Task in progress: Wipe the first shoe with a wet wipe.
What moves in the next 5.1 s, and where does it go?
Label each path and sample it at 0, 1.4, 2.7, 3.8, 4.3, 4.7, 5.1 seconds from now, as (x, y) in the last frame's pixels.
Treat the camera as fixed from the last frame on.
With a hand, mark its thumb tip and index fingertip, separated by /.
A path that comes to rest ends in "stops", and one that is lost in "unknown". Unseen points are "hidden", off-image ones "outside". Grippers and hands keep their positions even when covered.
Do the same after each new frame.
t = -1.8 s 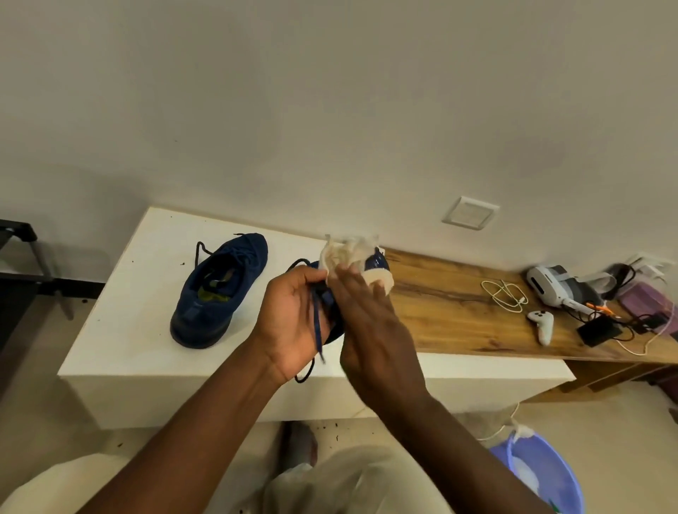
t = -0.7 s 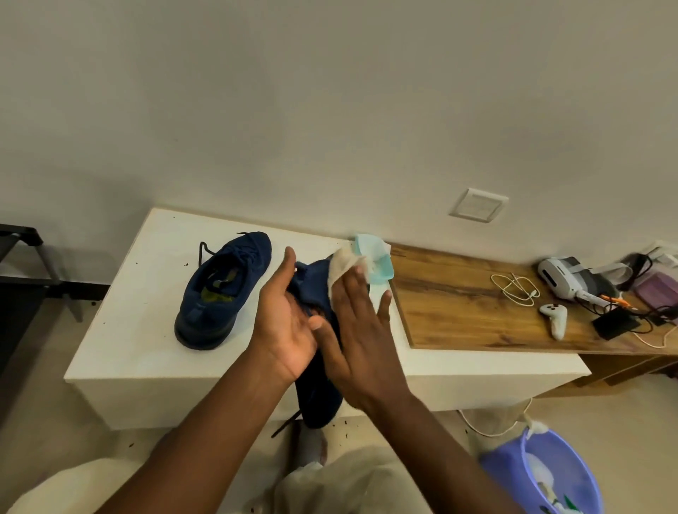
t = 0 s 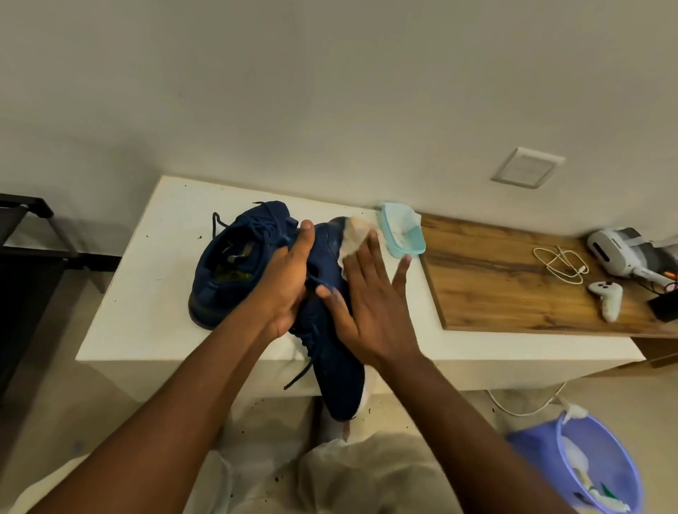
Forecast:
navy blue sneaker: (331, 323) (302, 299) (306, 290) (302, 294) (318, 298) (328, 302) (321, 302)
white wet wipe: (355, 236) (324, 266) (319, 295) (321, 313) (345, 278) (359, 309) (351, 340)
left hand: (311, 222)/(335, 242) (276, 222)/(310, 242) (274, 225)/(309, 246) (308, 239)/(312, 249) (329, 247)/(324, 256) (336, 262)/(338, 256) (325, 259)/(329, 255)
right hand: (327, 279)/(346, 235) (289, 317)/(302, 270) (272, 341)/(297, 295) (289, 374)/(303, 318) (311, 313)/(333, 272) (330, 350)/(349, 302) (333, 385)/(341, 336)

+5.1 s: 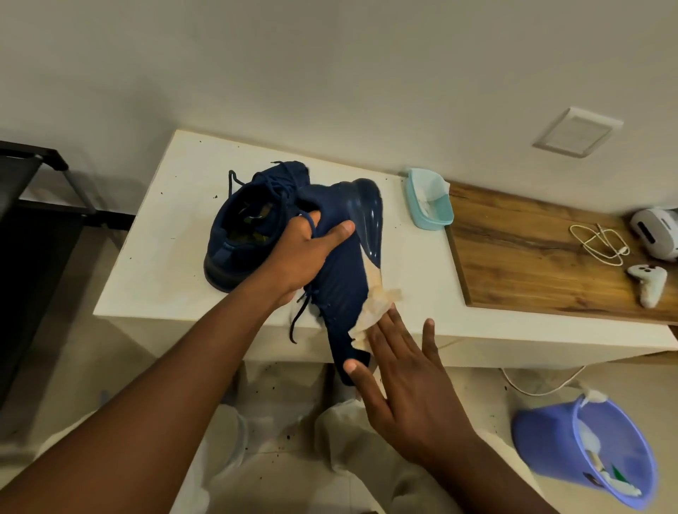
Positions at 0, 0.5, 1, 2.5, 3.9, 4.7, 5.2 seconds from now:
navy blue sneaker: (342, 270) (371, 250) (360, 262) (347, 262) (348, 264) (357, 268) (348, 268)
white wet wipe: (374, 312) (400, 247) (395, 272) (373, 248) (375, 278) (431, 254) (380, 264)
left hand: (349, 224)/(352, 220) (377, 232)/(373, 213) (362, 234)/(360, 216) (346, 237)/(342, 215) (346, 239)/(343, 216) (348, 239)/(340, 221) (351, 239)/(337, 217)
right hand: (353, 357)/(362, 307) (370, 286)/(387, 248) (374, 306)/(382, 276) (354, 279)/(366, 246) (363, 314)/(373, 268) (453, 244)/(455, 226) (377, 301)/(377, 264)

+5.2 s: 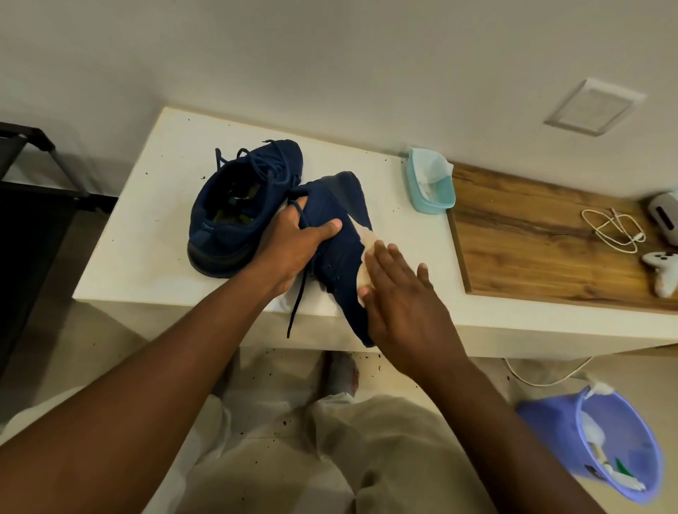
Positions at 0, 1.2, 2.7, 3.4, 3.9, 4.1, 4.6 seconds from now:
navy blue sneaker: (339, 252) (345, 258) (342, 268) (342, 282) (356, 273) (361, 289) (368, 288)
white wet wipe: (370, 247) (351, 222) (419, 252) (387, 241) (398, 243) (412, 240) (435, 244)
left hand: (341, 221)/(328, 198) (340, 227)/(326, 191) (351, 257)/(350, 252) (376, 285)/(368, 286) (414, 301)/(411, 285) (389, 303)/(379, 259) (390, 311)/(379, 267)
right hand: (366, 286)/(367, 247) (356, 215)/(351, 211) (433, 259)/(424, 242) (395, 257)/(386, 239) (405, 245)/(405, 235) (421, 242)/(422, 233) (450, 246)/(444, 234)

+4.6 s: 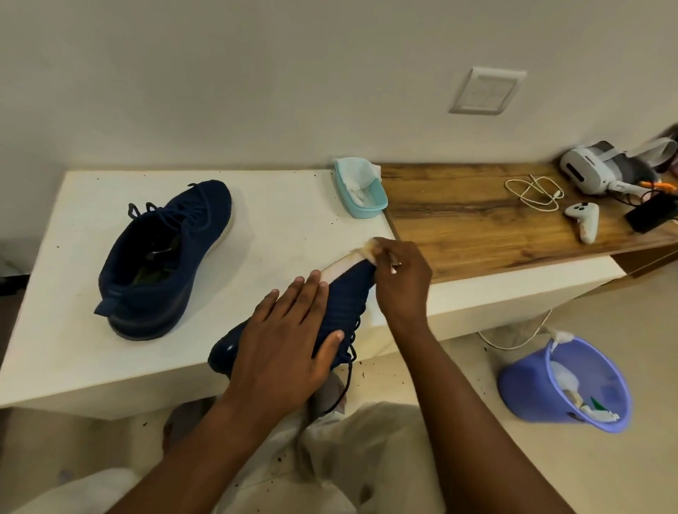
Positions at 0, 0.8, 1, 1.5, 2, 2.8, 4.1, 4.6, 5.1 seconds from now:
white wet wipe: (370, 250) (382, 249) (349, 252) (367, 241) (349, 245) (328, 256) (376, 243) (383, 239) (338, 248)
left hand: (337, 328)/(320, 287) (351, 346)/(318, 284) (348, 340)/(315, 280) (347, 340)/(314, 279) (346, 338)/(315, 279) (345, 337)/(314, 276) (348, 332)/(318, 269) (348, 332)/(317, 270) (345, 328)/(313, 267)
right hand: (384, 249)/(376, 239) (392, 252)/(384, 238) (365, 262)/(351, 245) (380, 253)/(370, 235) (363, 263)/(348, 244) (350, 273)/(331, 259) (384, 250)/(375, 239) (383, 241)/(383, 227) (349, 266)/(336, 247)

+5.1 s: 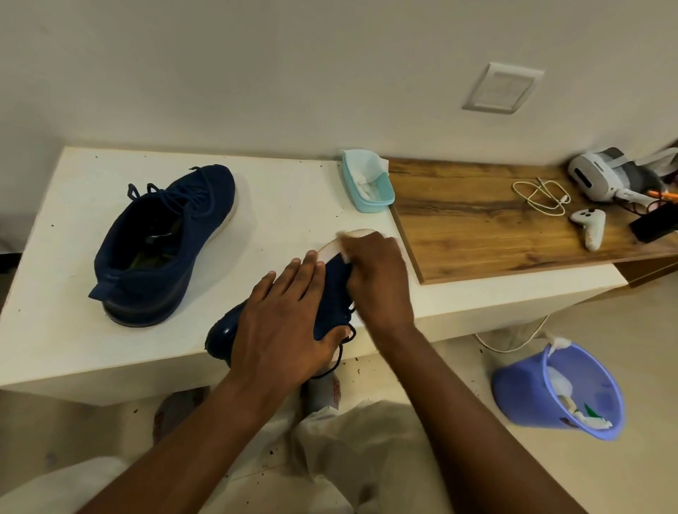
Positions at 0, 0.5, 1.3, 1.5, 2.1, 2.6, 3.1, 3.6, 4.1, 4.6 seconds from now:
navy blue sneaker: (307, 299) (304, 297) (309, 313) (310, 297) (305, 276) (299, 272) (301, 273) (314, 258) (306, 256) (307, 264)
white wet wipe: (344, 242) (339, 234) (373, 238) (321, 258) (316, 245) (291, 248) (285, 252) (255, 294) (269, 286) (299, 255)
left hand: (348, 324)/(319, 260) (346, 320)/(317, 260) (313, 367)/(259, 273) (309, 342)/(275, 281) (290, 313)/(250, 257) (257, 302)/(246, 261) (260, 304)/(249, 264) (259, 302)/(249, 265) (255, 299)/(249, 264) (256, 295)/(251, 271)
right hand: (355, 261)/(342, 241) (343, 264)/(334, 242) (378, 255)/(373, 232) (338, 276)/(318, 255) (328, 252)/(316, 248) (313, 249)/(299, 250) (300, 261)/(288, 246) (265, 316)/(257, 305) (283, 285)/(278, 281) (316, 255)/(305, 249)

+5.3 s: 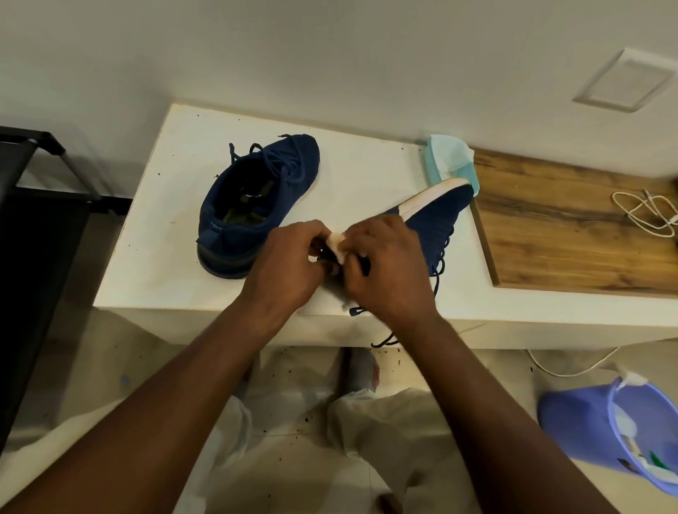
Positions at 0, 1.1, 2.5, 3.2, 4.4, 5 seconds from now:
navy blue sneaker: (403, 233) (389, 242) (416, 225) (395, 236) (392, 232) (396, 223)
white wet wipe: (336, 246) (373, 223) (376, 256) (424, 216) (436, 190) (356, 212)
left hand: (333, 263)/(336, 245) (332, 263)/(335, 243) (388, 280)/(379, 217) (375, 288)/(360, 217) (368, 281)/(357, 208) (368, 283)/(365, 212)
right hand: (352, 252)/(345, 247) (383, 242)/(375, 228) (378, 258)/(368, 248) (436, 214)/(431, 200) (436, 194)/(445, 171) (367, 221)/(355, 222)

